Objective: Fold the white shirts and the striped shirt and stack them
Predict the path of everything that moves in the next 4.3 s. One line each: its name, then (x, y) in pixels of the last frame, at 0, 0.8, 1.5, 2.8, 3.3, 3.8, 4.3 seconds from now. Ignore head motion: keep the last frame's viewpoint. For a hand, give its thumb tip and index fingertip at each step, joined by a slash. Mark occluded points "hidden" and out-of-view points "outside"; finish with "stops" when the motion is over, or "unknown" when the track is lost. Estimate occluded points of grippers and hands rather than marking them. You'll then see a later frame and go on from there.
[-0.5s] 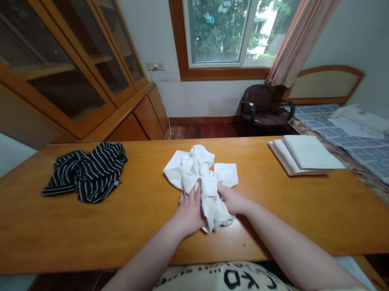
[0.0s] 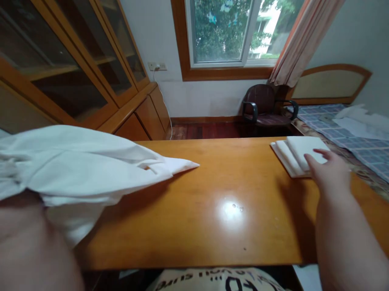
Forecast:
white shirt: (161, 180) (85, 178) stops
white shirt: (308, 150) (283, 138) (211, 171) (219, 165) (208, 169) (218, 188) (218, 178)
right hand: (298, 156)/(303, 155) (307, 144)/(300, 142) (221, 182)/(217, 171) (247, 172)/(248, 173) (233, 173)/(236, 176) (232, 180)/(231, 168) (248, 146)/(246, 149)

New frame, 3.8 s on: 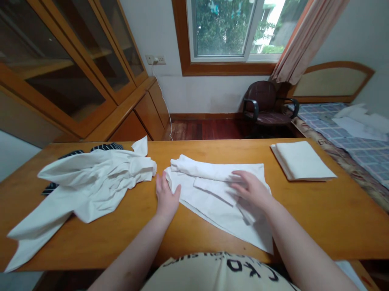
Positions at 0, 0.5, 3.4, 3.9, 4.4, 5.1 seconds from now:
white shirt: (222, 194) (222, 185) (81, 176) (70, 182) stops
white shirt: (303, 160) (303, 160) (306, 159) (294, 144) (206, 191) (214, 182)
left hand: (179, 185)/(168, 171) (187, 196)/(190, 196) (97, 184)/(80, 179) (135, 189)/(131, 183) (207, 214)/(210, 196) (174, 187)/(176, 182)
right hand: (234, 184)/(233, 171) (251, 151)/(248, 153) (292, 171)/(298, 169) (311, 154)/(307, 151) (220, 211)/(222, 183) (258, 190)/(265, 178)

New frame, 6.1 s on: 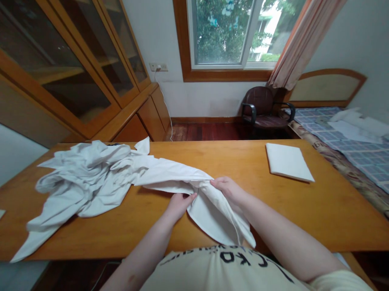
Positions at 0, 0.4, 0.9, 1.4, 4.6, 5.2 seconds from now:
white shirt: (201, 192) (212, 190) (208, 186) (217, 180) (72, 173) (91, 183)
left hand: (194, 193)/(193, 188) (166, 186)/(166, 185) (174, 188)/(164, 173) (175, 187)/(175, 188) (60, 158)/(52, 147) (130, 165)/(115, 160)
right hand: (211, 180)/(211, 190) (247, 169)/(248, 172) (201, 207)/(201, 188) unknown

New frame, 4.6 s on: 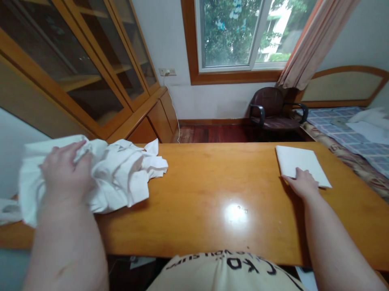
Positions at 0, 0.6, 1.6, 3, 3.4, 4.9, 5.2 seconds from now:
white shirt: (91, 171) (106, 182) stops
white shirt: (301, 164) (296, 167) (231, 182) (211, 172) (224, 191) stops
left hand: (82, 157)/(75, 148) (141, 165)/(128, 161) (222, 203)/(219, 184) (181, 168)/(182, 163) (193, 173)/(189, 167) (169, 175)/(167, 171) (172, 174)/(168, 170)
right hand: (283, 172)/(297, 169) (278, 174)/(278, 176) (250, 175)/(253, 168) (225, 192)/(222, 189) (248, 177)/(241, 181) (275, 172)/(275, 171) (230, 190)/(241, 173)

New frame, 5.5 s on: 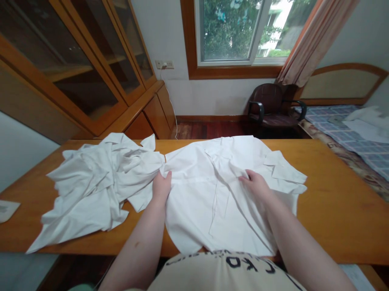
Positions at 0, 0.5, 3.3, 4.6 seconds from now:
white shirt: (228, 192) (226, 178) (86, 155) (106, 171)
left hand: (170, 171)/(166, 167) (169, 170)/(166, 167) (117, 152)/(94, 145) (124, 152)/(107, 149)
right hand: (243, 176)/(242, 175) (330, 177)/(356, 172) (231, 172)/(228, 172) (231, 172)/(229, 172)

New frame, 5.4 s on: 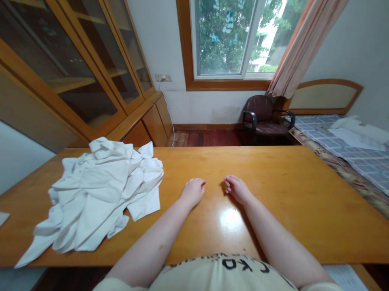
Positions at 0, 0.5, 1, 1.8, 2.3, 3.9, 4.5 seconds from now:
white shirt: (100, 190) (100, 190) (100, 190) (100, 190) (100, 190) (119, 185) (150, 186)
left hand: (204, 185)/(207, 183) (203, 176)/(206, 171) (207, 177)/(196, 163) (208, 177)/(198, 166) (207, 177)/(198, 166) (166, 174)/(161, 170) (143, 162)/(121, 159)
right hand: (225, 177)/(226, 180) (224, 177)/(230, 164) (219, 179)/(230, 164) (220, 178)/(229, 165) (220, 178)/(229, 166) (232, 172)/(231, 176) (231, 172)/(231, 176)

